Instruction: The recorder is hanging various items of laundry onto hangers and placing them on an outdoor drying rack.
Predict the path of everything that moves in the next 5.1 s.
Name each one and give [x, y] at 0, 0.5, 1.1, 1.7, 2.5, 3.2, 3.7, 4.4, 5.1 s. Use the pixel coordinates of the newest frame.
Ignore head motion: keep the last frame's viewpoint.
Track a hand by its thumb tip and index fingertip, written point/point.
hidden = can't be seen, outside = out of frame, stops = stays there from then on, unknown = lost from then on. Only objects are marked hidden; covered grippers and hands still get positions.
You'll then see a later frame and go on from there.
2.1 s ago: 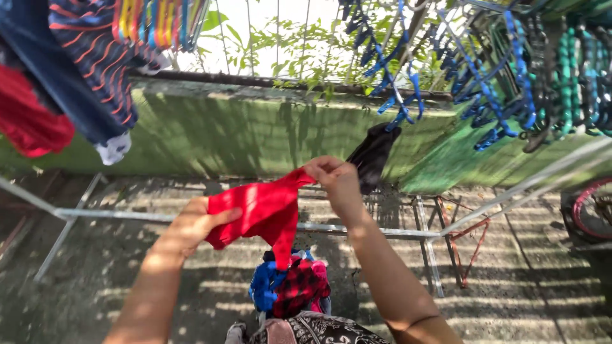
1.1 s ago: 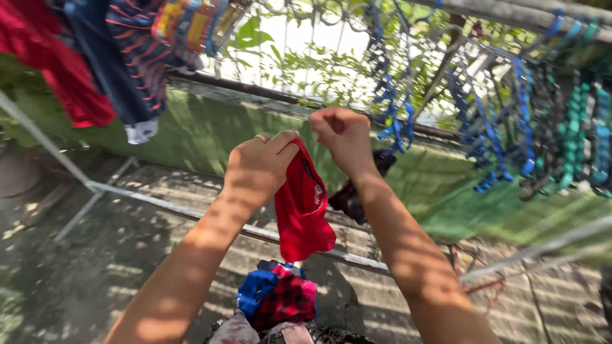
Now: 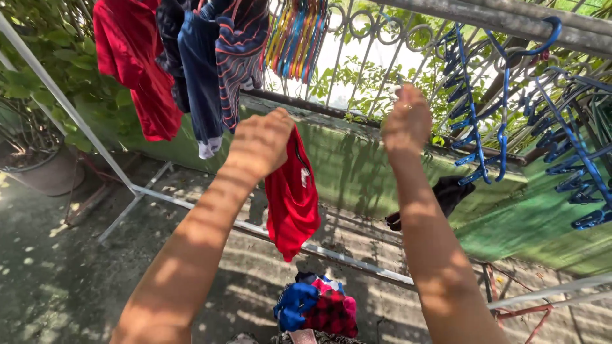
small red T-shirt with black logo: [291, 196] [272, 198] [262, 184] [248, 184] [223, 182] [109, 124] [159, 105] [134, 110] [134, 110]
small light-blue hanger: [402, 81] [331, 161] [310, 130] [302, 116] [269, 128] [138, 26] [175, 5] hidden hidden
left hand: [279, 137]/[285, 132] [287, 147]/[293, 133] [259, 115]/[265, 109] [236, 94]/[232, 84] [218, 121]/[214, 111] [127, 87]/[140, 78] [149, 64]/[171, 64] [273, 286]/[276, 280] [286, 335]/[284, 331]
right hand: [402, 92]/[397, 95] [380, 183]/[374, 185] [374, 174]/[362, 163] [322, 112]/[316, 104] [299, 134]/[302, 125] [135, 36]/[142, 32] [168, 21]/[179, 24] [308, 270]/[309, 267] [302, 339]/[298, 328]

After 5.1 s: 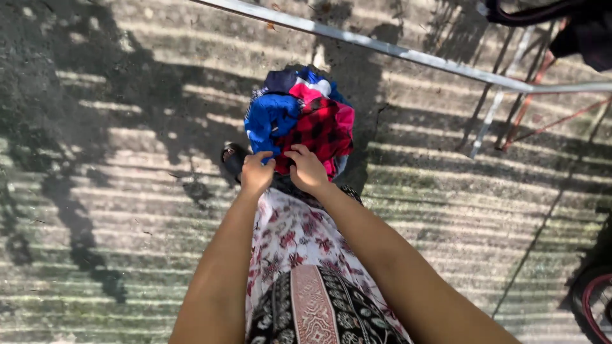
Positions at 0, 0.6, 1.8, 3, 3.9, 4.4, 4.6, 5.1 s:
small blue T-shirt with white print: [269, 121] [273, 114] hidden outside outside outside outside outside
left hand: [273, 159]/[270, 152] [269, 142]/[264, 136] unknown
right hand: [294, 168]/[287, 154] [295, 159]/[294, 142] unknown

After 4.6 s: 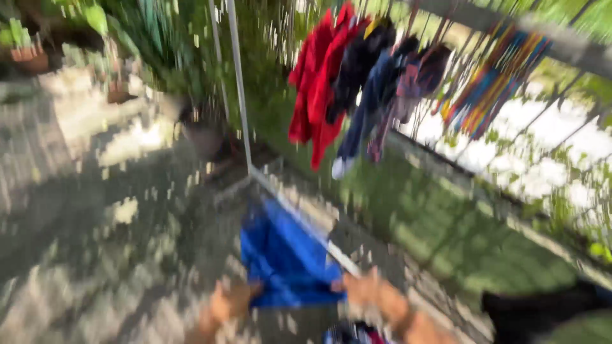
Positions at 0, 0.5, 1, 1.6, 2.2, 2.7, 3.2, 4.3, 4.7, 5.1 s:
small blue T-shirt with white print: [287, 263] [343, 307] [375, 263] [385, 274] [397, 252] [380, 267] [399, 256] [417, 276] [385, 257] [303, 207]
small light-blue hanger: hidden hidden hidden [533, 110] [507, 246] [410, 217] [421, 216] [445, 210] [411, 184] [320, 125]
left hand: [255, 274]/[261, 258] [300, 264]/[314, 258] [365, 240]/[376, 239] [397, 216]/[405, 214] [413, 205]/[426, 199] [347, 204]/[361, 192] [345, 199]/[365, 195] [416, 211]/[402, 206] [338, 190]/[337, 179] [306, 137]/[295, 113]
right hand: [349, 248]/[339, 231] [396, 265]/[385, 252] [466, 198]/[461, 188] [510, 129]/[505, 131] [460, 239]/[451, 240] [452, 249]/[457, 250] [485, 243]/[477, 231] [475, 225]/[477, 203] [441, 193]/[437, 185] [338, 146]/[333, 147]

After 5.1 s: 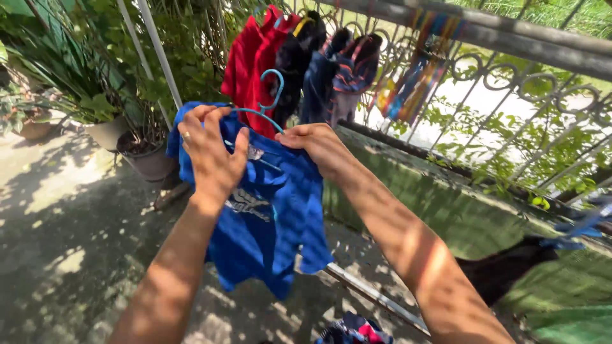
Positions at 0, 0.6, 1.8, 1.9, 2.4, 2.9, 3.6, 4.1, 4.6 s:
small blue T-shirt with white print: [258, 205] [211, 123] [243, 74] stops
red and black plaid tank top: outside outside outside outside outside outside outside [414, 338] [410, 302]
small light-blue hanger: [258, 119] [214, 8] [253, 9] [253, 9] hidden hidden hidden hidden hidden
left hand: [245, 134]/[228, 111] [210, 58]/[199, 39] [319, 154]/[318, 140] [340, 180]/[341, 167] [384, 279]/[385, 268] outside outside [391, 336]/[385, 335] [449, 214]/[442, 212]
right hand: [281, 138]/[277, 140] [216, 26]/[215, 22] [333, 170]/[336, 158] [363, 196]/[365, 183] [434, 291]/[428, 283] outside outside [446, 323]/[465, 325] [424, 292]/[432, 240]

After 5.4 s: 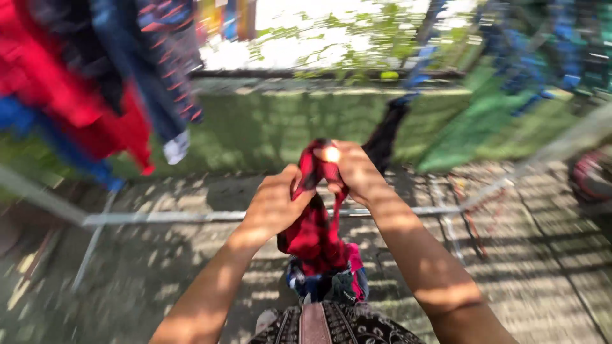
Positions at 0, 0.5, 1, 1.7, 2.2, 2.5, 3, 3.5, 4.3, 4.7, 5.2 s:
red and black plaid tank top: [316, 215] [371, 217] [371, 219] [362, 195] [410, 201] [444, 194] [430, 169] [435, 177] [391, 126] [326, 155] [246, 202]
large teal-blue hanger: hidden hidden hidden hidden hidden hidden outside outside [545, 37] [421, 40] [319, 21]
left hand: [311, 189]/[299, 176] [353, 132]/[349, 148] [324, 123]/[299, 132] [348, 107]/[361, 109] [405, 98]/[424, 79] [466, 127]/[477, 109] [465, 111]/[470, 97] [461, 99]/[468, 84] [401, 12]/outside [325, 35]/[323, 27] [169, 49]/[172, 37]
right hand: [319, 149]/[321, 161] [446, 207]/[440, 205] [527, 147]/[517, 149] [496, 129]/[481, 139] [513, 139]/[509, 134] [518, 64]/[526, 55] [512, 37]/[519, 23] [531, 23]/outside outside [500, 88]/[504, 74] [302, 192]/[275, 174]

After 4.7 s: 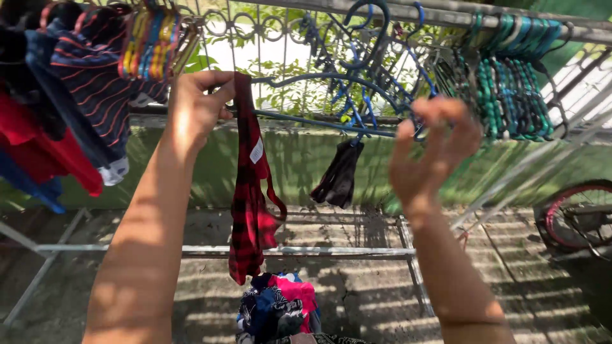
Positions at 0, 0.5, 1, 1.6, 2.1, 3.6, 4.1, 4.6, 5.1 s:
red and black plaid tank top: [251, 191] [146, 234] [98, 261] [157, 232] [159, 252] [283, 154] [311, 166] [303, 155] [283, 159]
large teal-blue hanger: [330, 94] [217, 74] [64, 130] [65, 167] [163, 150] [322, 39] [341, 52] [333, 49] [313, 54]
left hand: [239, 85]/[241, 78] [62, 90]/[72, 81] outside outside [48, 167]/[49, 164] [293, 83]/[284, 62] [338, 118]/[340, 102] [333, 113]/[333, 75] [310, 131]/[308, 101]
right hand: [383, 138]/[379, 125] [228, 226]/[201, 207] [227, 200]/[214, 188] [224, 136]/[230, 115] [236, 138]/[234, 116] [350, 63]/[343, 35] [346, 88]/[349, 65] [346, 69]/[347, 48] [315, 90]/[315, 68]

